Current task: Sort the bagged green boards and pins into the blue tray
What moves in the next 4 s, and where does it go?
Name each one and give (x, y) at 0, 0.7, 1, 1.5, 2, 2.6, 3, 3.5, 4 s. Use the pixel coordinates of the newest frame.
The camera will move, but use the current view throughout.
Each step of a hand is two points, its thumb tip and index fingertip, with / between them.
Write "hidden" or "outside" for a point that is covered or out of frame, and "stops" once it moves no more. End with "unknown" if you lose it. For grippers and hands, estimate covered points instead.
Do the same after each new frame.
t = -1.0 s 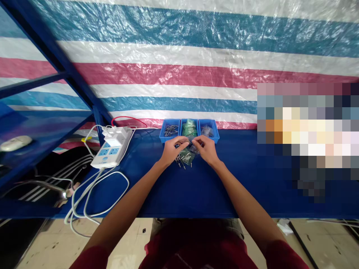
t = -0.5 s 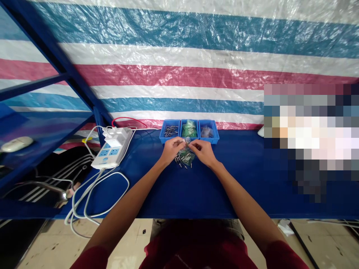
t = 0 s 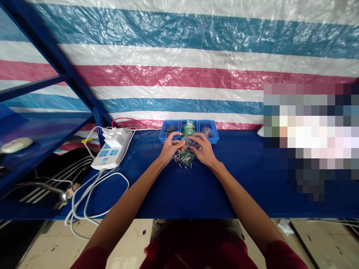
small clear plastic bag: (187, 142) (187, 145) (190, 144) (198, 136) hidden hidden hidden hidden hidden
left hand: (187, 142)/(185, 136) (186, 139)/(184, 142) (188, 141)/(185, 145) (179, 135)/(182, 141) (186, 154)/(185, 149) (186, 149)/(188, 149) (187, 149)/(191, 145) (185, 145)/(185, 146) (186, 143)/(187, 145)
right hand: (190, 146)/(187, 140) (188, 146)/(188, 146) (193, 142)/(189, 140) (198, 136)/(197, 140) (189, 165)/(198, 166) (193, 159)/(197, 159) (193, 154)/(193, 155) (191, 144)/(191, 148) (190, 141)/(194, 152)

